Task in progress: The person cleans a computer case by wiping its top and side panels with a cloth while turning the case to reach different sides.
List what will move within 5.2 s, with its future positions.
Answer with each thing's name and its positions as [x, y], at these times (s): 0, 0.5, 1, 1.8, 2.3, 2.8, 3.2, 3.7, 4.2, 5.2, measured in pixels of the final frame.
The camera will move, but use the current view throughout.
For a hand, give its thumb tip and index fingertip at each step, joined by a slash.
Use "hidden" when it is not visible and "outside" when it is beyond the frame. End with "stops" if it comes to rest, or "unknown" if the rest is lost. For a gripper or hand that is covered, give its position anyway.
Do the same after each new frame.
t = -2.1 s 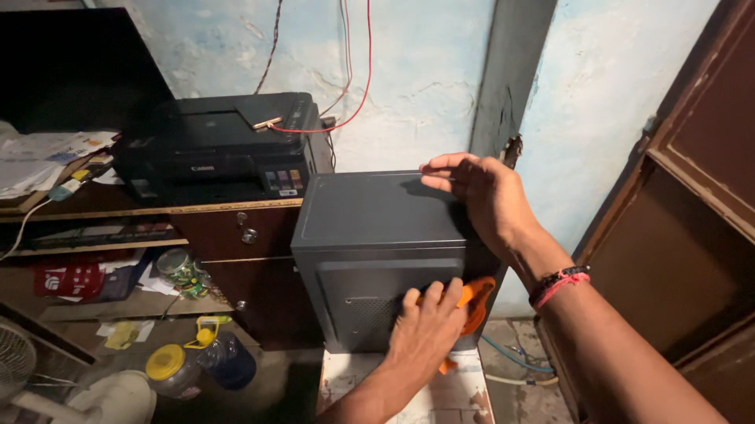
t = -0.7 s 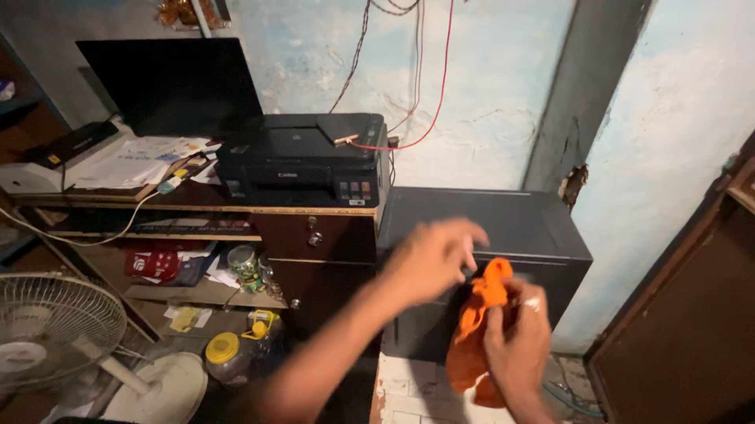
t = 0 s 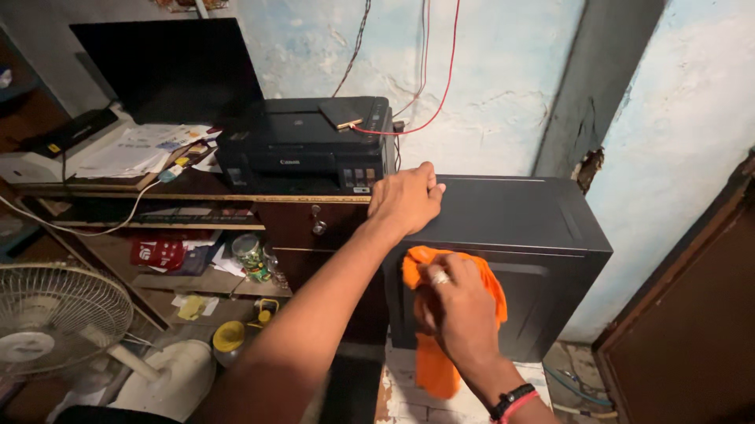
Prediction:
orange cloth: [448, 306] [451, 336] [437, 347] [433, 290] [468, 295] [468, 296] [508, 287] [598, 300] [460, 297] [429, 298]
right hand: [428, 278]/[432, 264] [393, 329]/[386, 315] [396, 341]/[388, 326] [404, 297]/[395, 273] [478, 281]/[482, 262] [457, 278]/[466, 264] [458, 269]/[464, 257] [548, 287]/[553, 276] [442, 278]/[446, 262] [421, 287]/[415, 264]

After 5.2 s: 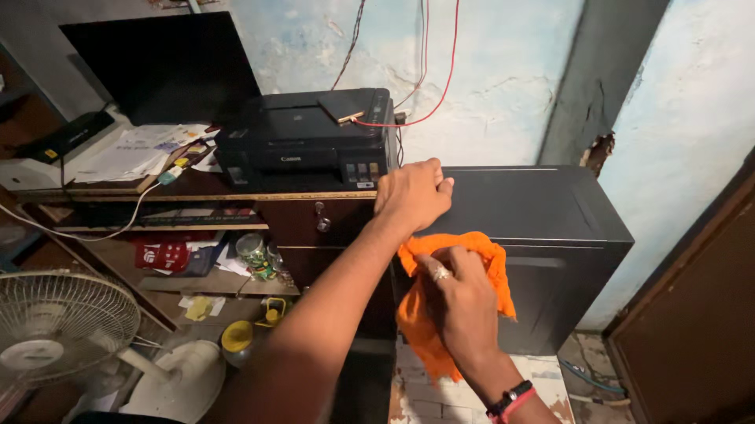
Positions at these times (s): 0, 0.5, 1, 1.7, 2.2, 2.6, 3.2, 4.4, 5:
orange cloth: [439, 294] [439, 306] [447, 331] [443, 334] [466, 325] [473, 333] [489, 342] [561, 279] [574, 226]
right hand: [431, 284]/[423, 260] [418, 307]/[416, 298] [426, 351]/[421, 332] [416, 350]/[414, 336] [458, 325]/[460, 317] [463, 332]/[461, 319] [496, 340]/[495, 329] [529, 269]/[539, 253] [514, 244]/[519, 210]

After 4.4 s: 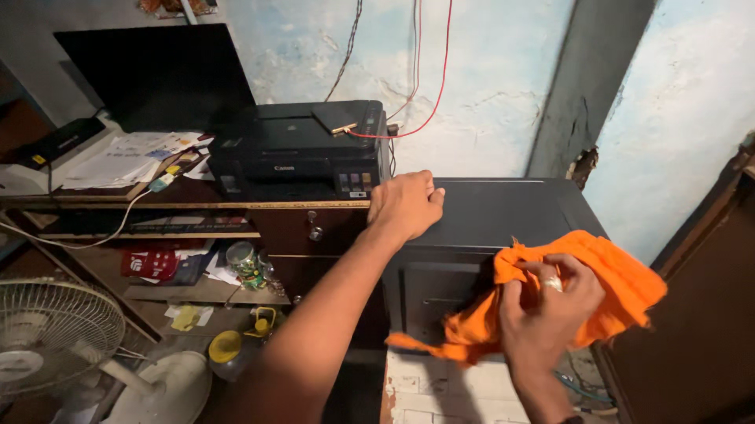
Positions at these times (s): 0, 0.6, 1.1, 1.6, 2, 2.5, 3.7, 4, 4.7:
orange cloth: [549, 292] [560, 240] [544, 262] [540, 276] [541, 255] [550, 255] [517, 244] [476, 239] [550, 267]
left hand: [440, 193]/[424, 194] [442, 194]/[428, 193] [442, 193]/[426, 196] [442, 196]/[426, 199] [440, 193]/[425, 195] [438, 186]/[425, 188] [420, 175]/[413, 171] [418, 165]/[410, 166] [430, 169]/[420, 174]
right hand: [517, 281]/[527, 266] [503, 257]/[508, 224] [524, 235]/[547, 213] [544, 256]/[564, 237] [528, 189]/[541, 189] [515, 249]/[534, 229] [479, 204]/[494, 196] [424, 231]/[431, 213] [544, 215]/[557, 207]

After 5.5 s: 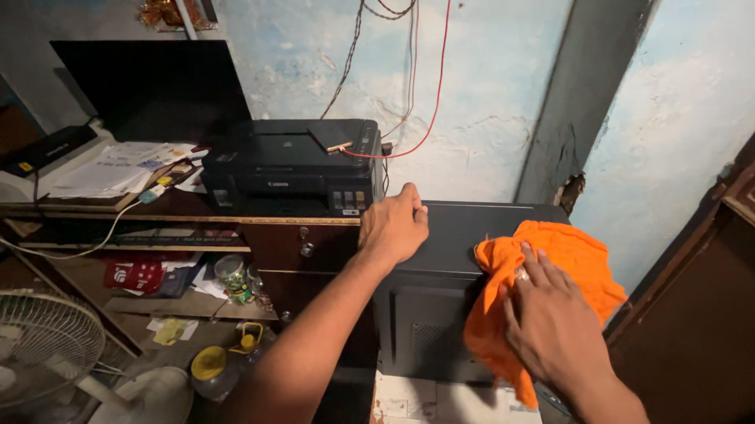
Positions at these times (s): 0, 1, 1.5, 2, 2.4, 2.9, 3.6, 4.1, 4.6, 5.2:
orange cloth: [543, 289] [542, 273] [487, 270] [460, 256] [485, 268] [447, 297] [481, 269] [446, 274] [470, 272] [575, 336]
left hand: [423, 209]/[413, 204] [427, 197]/[415, 202] [443, 207]/[434, 206] [415, 233]/[425, 210] [507, 251]/[477, 211] [415, 235]/[392, 210] [475, 214]/[464, 194] [437, 250]/[426, 235] [472, 326]/[478, 295] [516, 349]/[519, 340]
right hand: [507, 289]/[523, 277] [510, 252]/[519, 250] [445, 243]/[452, 234] [543, 200]/[538, 180] [524, 210]/[518, 205] [524, 207]/[521, 205] [529, 208]/[522, 203] [513, 215]/[511, 214] [506, 221]/[507, 214] [508, 224]/[513, 212]

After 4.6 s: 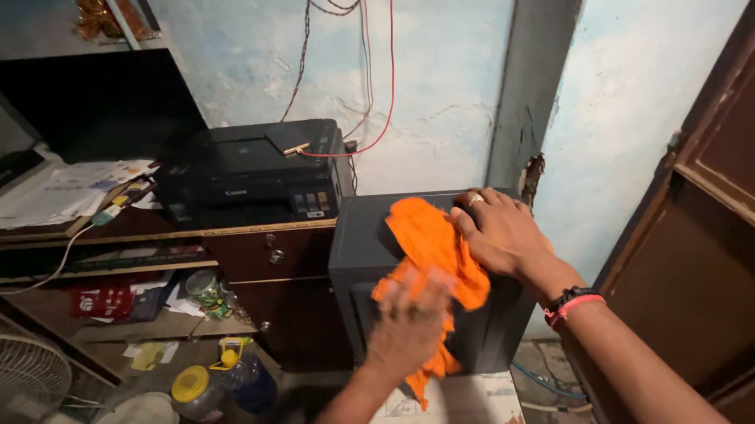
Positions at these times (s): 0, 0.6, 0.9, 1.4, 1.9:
orange cloth: [434, 265] [543, 317] [525, 375] [449, 335] [409, 344]
left hand: [441, 318]/[442, 287] [489, 336]/[491, 326] [494, 365]/[531, 347] [409, 304]/[439, 285] [381, 317]/[385, 290]

